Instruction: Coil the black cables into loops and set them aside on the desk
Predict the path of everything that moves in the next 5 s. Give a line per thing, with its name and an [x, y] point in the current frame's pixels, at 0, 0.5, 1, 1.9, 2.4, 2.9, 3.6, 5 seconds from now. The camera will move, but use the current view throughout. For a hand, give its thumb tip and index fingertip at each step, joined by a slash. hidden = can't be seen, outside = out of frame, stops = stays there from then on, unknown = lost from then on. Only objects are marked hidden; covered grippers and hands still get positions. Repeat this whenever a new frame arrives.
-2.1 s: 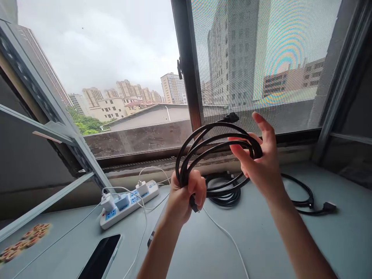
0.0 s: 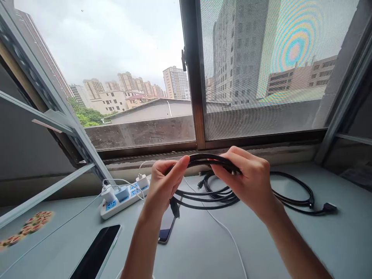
black cable: [206, 181] [208, 191] [212, 178] [219, 158] [243, 183] [218, 215] [240, 260] [217, 180]
left hand: [188, 157]/[168, 185] [183, 157]/[168, 189] [195, 150]/[184, 174] [210, 161]/[208, 165] unknown
right hand: [212, 165]/[215, 169] [215, 179]/[214, 200] [213, 156]/[210, 149] [224, 144]/[221, 136] [225, 198]/[205, 199] [239, 230]/[225, 217] [248, 222]/[247, 219] [228, 167]/[226, 167]

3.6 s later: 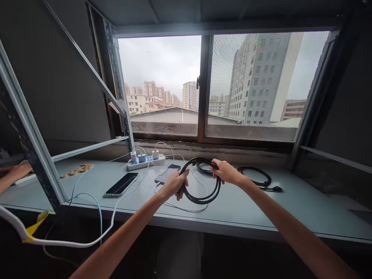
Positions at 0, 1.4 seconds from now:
black cable: [200, 181] [205, 165]
left hand: [191, 168]/[186, 186] [198, 161]/[197, 164]
right hand: [210, 168]/[210, 170] [215, 157]/[214, 158]

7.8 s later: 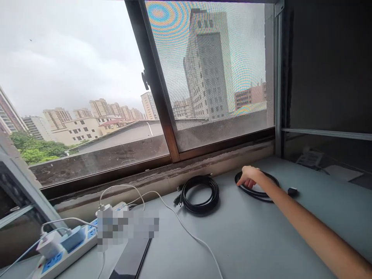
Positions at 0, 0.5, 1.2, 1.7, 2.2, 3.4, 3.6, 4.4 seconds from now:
black cable: [259, 185] [258, 185] [169, 175] [120, 218] [143, 182] [146, 171] [148, 172] [153, 181]
right hand: [238, 170]/[240, 172] [233, 168]/[236, 173] [177, 170]/[190, 174] [129, 184]/[145, 196] [165, 146]/[174, 157] [186, 147]/[181, 140] [191, 147]/[188, 143] [181, 141]/[182, 138]

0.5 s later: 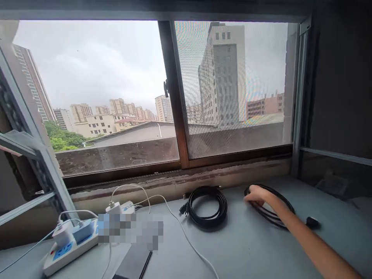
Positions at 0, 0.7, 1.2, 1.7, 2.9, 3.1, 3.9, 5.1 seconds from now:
black cable: [271, 205] [187, 185] [139, 221] [162, 188] [165, 177] [165, 178] [169, 187] [161, 184]
right hand: [243, 182]/[246, 187] [193, 180]/[205, 185] [150, 189]/[161, 202] [186, 156]/[192, 167] [202, 157]/[197, 149] [205, 156]/[202, 151] [199, 151]/[199, 147] [190, 159]/[193, 153]

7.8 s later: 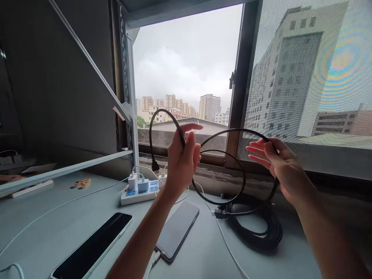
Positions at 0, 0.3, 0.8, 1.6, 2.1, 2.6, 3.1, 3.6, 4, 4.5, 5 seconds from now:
black cable: [221, 163] [226, 166] [238, 172] [249, 179] [256, 183] [245, 173] [233, 184] [247, 172] [250, 163] [253, 146] [244, 144]
left hand: [197, 131]/[202, 132] [196, 129]/[202, 131] [208, 135]/[221, 146] [232, 147]/[219, 165] [235, 161]/[229, 161] [219, 146]/[214, 170] [218, 148]/[201, 163] [226, 159]/[222, 173] [247, 172]/[256, 193] [222, 149]/[224, 150] [207, 147]/[212, 144]
right hand: [263, 141]/[259, 145] [253, 146]/[247, 147] [248, 150]/[246, 147] [256, 164]/[253, 146] [275, 149]/[290, 144] [258, 151]/[272, 137] [240, 165]/[243, 139] [259, 151]/[255, 137] [270, 162]/[278, 154] [289, 141]/[290, 126] [261, 148]/[287, 123]

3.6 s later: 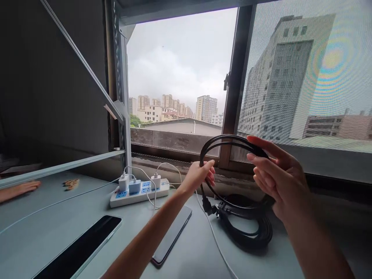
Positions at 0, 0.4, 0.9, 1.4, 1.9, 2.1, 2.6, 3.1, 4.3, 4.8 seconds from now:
black cable: [237, 174] [240, 165] [243, 148] [235, 146] [231, 155] [237, 155] [235, 162] [234, 169] [228, 177] [226, 182]
left hand: [218, 161]/[214, 175] [238, 174]/[247, 195] [213, 151]/[216, 152] [199, 149]/[205, 146] [203, 151]/[207, 151] [210, 150]/[211, 154] [219, 145]/[213, 158] [202, 138]/[205, 166] [211, 150]/[221, 163] [218, 163]/[236, 174]
right hand: [248, 153]/[245, 140] [257, 165]/[264, 157] [276, 144]/[278, 129] [250, 150]/[274, 126] [247, 150]/[261, 121] [252, 146]/[264, 122] [250, 144]/[250, 131] [251, 146]/[243, 137] [244, 151]/[240, 148] [234, 152]/[233, 147]

